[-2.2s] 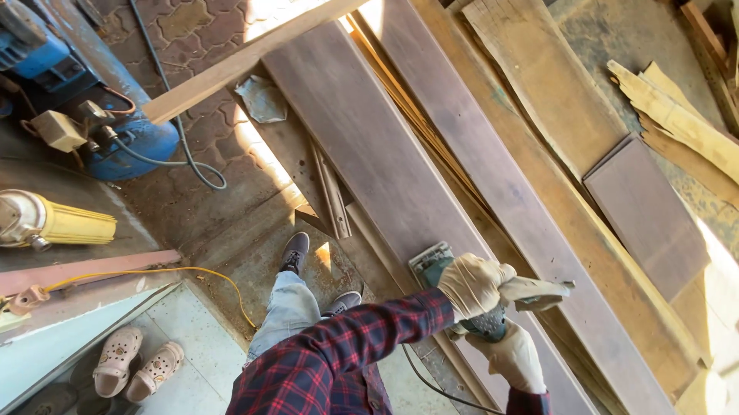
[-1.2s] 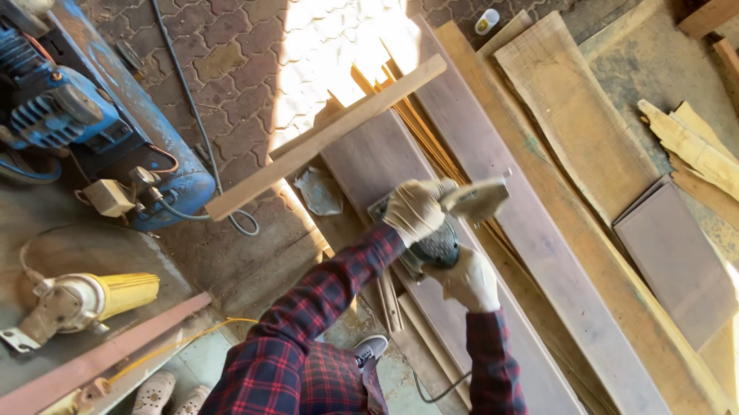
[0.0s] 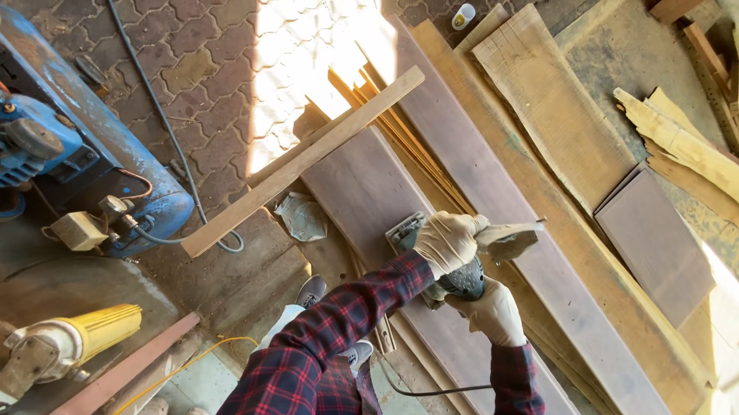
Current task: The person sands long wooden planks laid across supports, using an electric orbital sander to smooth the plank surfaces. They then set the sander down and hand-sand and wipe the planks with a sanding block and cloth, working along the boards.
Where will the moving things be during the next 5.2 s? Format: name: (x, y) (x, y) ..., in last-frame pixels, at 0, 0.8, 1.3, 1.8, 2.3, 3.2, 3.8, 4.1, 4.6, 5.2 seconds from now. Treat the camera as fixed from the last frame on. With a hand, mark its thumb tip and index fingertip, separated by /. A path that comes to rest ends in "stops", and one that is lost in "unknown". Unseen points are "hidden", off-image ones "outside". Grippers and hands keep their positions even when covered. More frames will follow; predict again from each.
teal electric orbital sander: (448, 271) (409, 164) (500, 290) (525, 370) (457, 256) (383, 149) (360, 163) (387, 205) (491, 337) outside
folded gray sandpaper with white backing: (508, 239) (461, 103) (424, 150) (409, 150) (489, 196) (422, 100) (393, 112) (422, 157) (553, 315) outside
left hand: (484, 228)/(481, 225) (448, 97)/(439, 105) (410, 140)/(405, 140) (399, 145)/(395, 140) (455, 184)/(473, 170) (402, 94)/(405, 88) (370, 107)/(378, 101) (405, 150)/(404, 146) (535, 302)/(541, 294) (610, 413)/(612, 411)
right hand: (448, 298)/(456, 296) (405, 192)/(418, 196) (495, 328)/(504, 335) (528, 412)/outside (453, 283)/(464, 283) (378, 178)/(390, 179) (363, 194)/(372, 189) (384, 233)/(394, 226) (482, 351)/(493, 355) outside

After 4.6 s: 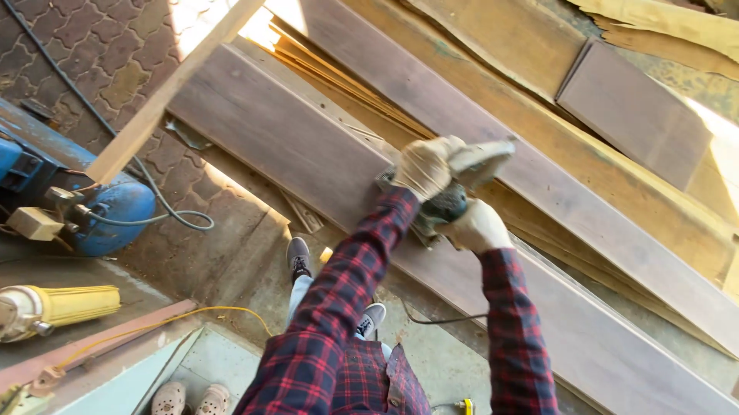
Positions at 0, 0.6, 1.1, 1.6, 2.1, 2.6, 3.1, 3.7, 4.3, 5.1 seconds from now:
teal electric orbital sander: (436, 207) (539, 284) (481, 249) (369, 187) (245, 127) (252, 146) (368, 208) (507, 312) (438, 272) (468, 304)
folded gray sandpaper with white backing: (480, 160) (618, 262) (520, 209) (367, 123) (210, 47) (231, 68) (404, 158) (600, 337) (466, 258) (520, 300)
left hand: (459, 155)/(462, 144) (582, 245)/(584, 243) (494, 202)/(498, 196) (347, 119)/(344, 118) (193, 49)/(191, 44) (212, 68)/(214, 60) (389, 147)/(395, 146) (590, 319)/(599, 329) (441, 258)/(449, 260) (518, 284)/(527, 285)
right hand: (436, 227)/(451, 230) (539, 306)/(551, 312) (476, 269)/(490, 274) (347, 192)/(358, 188) (227, 138)/(244, 129) (228, 147)/(255, 141) (384, 223)/(391, 218) (553, 396)/(553, 368) (497, 365)/(487, 336) (529, 376)/(520, 352)

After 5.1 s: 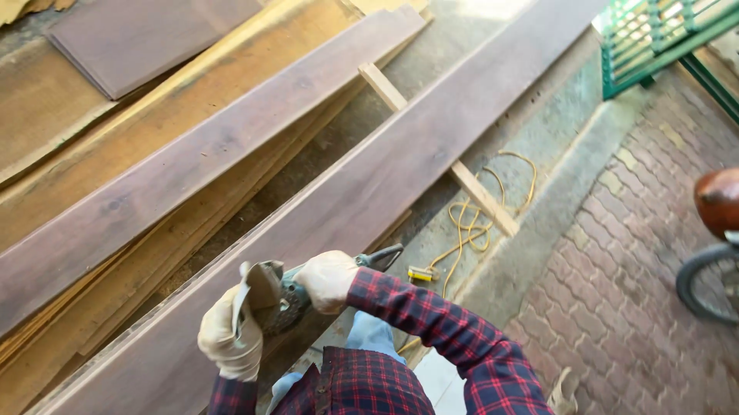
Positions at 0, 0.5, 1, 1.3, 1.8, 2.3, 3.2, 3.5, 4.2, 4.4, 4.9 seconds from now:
teal electric orbital sander: (289, 300) (406, 169) (416, 125) (434, 118) (450, 113) stops
folded gray sandpaper with white backing: (256, 295) (396, 137) (315, 151) (298, 233) (319, 244) (301, 253) (265, 291) (261, 291) (258, 297) stops
crumpled gray sandpaper piece: hidden hidden hidden hidden hidden (325, 235) (352, 219) (408, 177) (372, 132) (358, 135) (325, 183)
left hand: (240, 295)/(241, 288) (380, 143)/(381, 139) (315, 165)/(311, 162) (299, 240)/(281, 233) (328, 251)/(313, 243) (289, 269)/(303, 242) (264, 305)/(268, 274) (272, 309)/(263, 276) (265, 308)/(260, 280) stops
right hand: (330, 300)/(313, 296) (426, 175)/(426, 170) (442, 139)/(445, 135) (450, 138)/(458, 135) (416, 165)/(417, 150) (322, 279)/(316, 242) (357, 248)/(347, 248) (368, 229)/(371, 226) (365, 154)/(359, 155) (349, 155)/(339, 153) (335, 189)/(333, 193)

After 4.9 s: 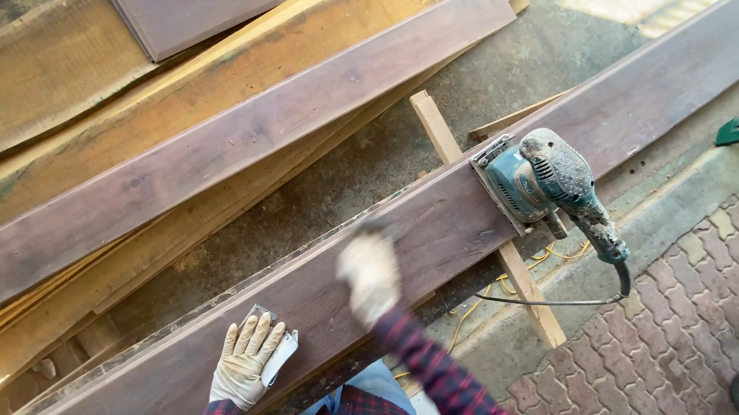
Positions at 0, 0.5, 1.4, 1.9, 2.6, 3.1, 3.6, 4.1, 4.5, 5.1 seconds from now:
crumpled gray sandpaper piece: (372, 233) (339, 281) (386, 271) (381, 290) (420, 205) (479, 247) (437, 299) (395, 288) (353, 279) (341, 241)
right hand: (381, 243)/(378, 245) (390, 258)/(382, 250) (419, 309)/(414, 260) (416, 300)/(411, 277) (389, 233)/(384, 229) (469, 269)/(470, 253) (429, 313)/(428, 297) (393, 317)/(386, 303) (354, 298)/(350, 292) (347, 276)/(334, 277)

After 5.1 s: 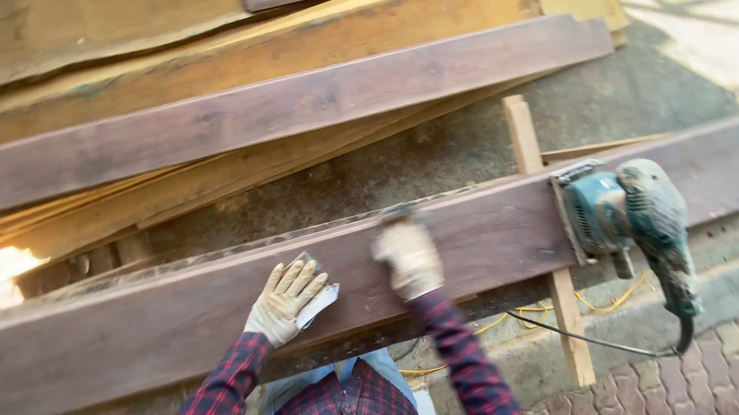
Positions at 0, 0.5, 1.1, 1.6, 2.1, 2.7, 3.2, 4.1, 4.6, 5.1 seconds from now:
folded gray sandpaper with white backing: (314, 294) (311, 296) (172, 312) (212, 302) (211, 303) (328, 326) (259, 302) (251, 306) (256, 300) (246, 305)
crumpled gray sandpaper piece: (401, 218) (473, 219) (388, 231) (429, 265) (424, 254) (415, 286) (331, 297) (408, 200) (377, 207) (439, 190)
left hand: (311, 306)/(323, 273) (305, 308)/(317, 279) (167, 327)/(182, 295) (203, 318)/(219, 285) (212, 318)/(223, 290) (315, 336)/(342, 309) (249, 316)/(277, 286) (249, 314)/(267, 288) (255, 308)/(273, 284) (242, 320)/(254, 289)
right hand: (397, 253)/(385, 250) (443, 227)/(445, 215) (352, 232)/(349, 230) (378, 268)/(373, 271) (368, 266)/(364, 275) (393, 314)/(392, 294) (338, 317)/(335, 321) (427, 207)/(426, 213) (383, 219)/(378, 220) (443, 201)/(435, 202)

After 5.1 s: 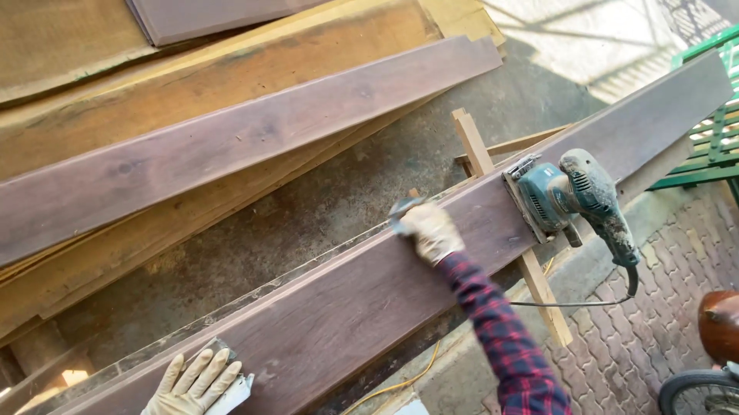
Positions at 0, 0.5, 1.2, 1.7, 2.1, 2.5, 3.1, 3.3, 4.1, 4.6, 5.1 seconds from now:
folded gray sandpaper with white backing: (229, 380) (233, 387) outside outside outside outside outside (307, 381) (363, 367) (237, 382) (230, 397)
crumpled gray sandpaper piece: (406, 212) (418, 212) (327, 274) (257, 319) (165, 397) outside (298, 342) (427, 290) (413, 290) (362, 285) (401, 239)
left hand: (227, 399)/(235, 359) (229, 395)/(247, 356) outside outside outside outside outside/(207, 410) (288, 412)/(314, 359) (331, 369)/(363, 335) (227, 398)/(252, 354) (237, 412)/(243, 374)
right hand: (413, 222)/(406, 224) (424, 221)/(413, 217) (324, 289)/(311, 289) (244, 334)/(242, 340) outside outside (300, 376)/(289, 365) (406, 309)/(402, 294) (404, 320)/(401, 304) (363, 325)/(351, 310) (395, 263)/(396, 270)

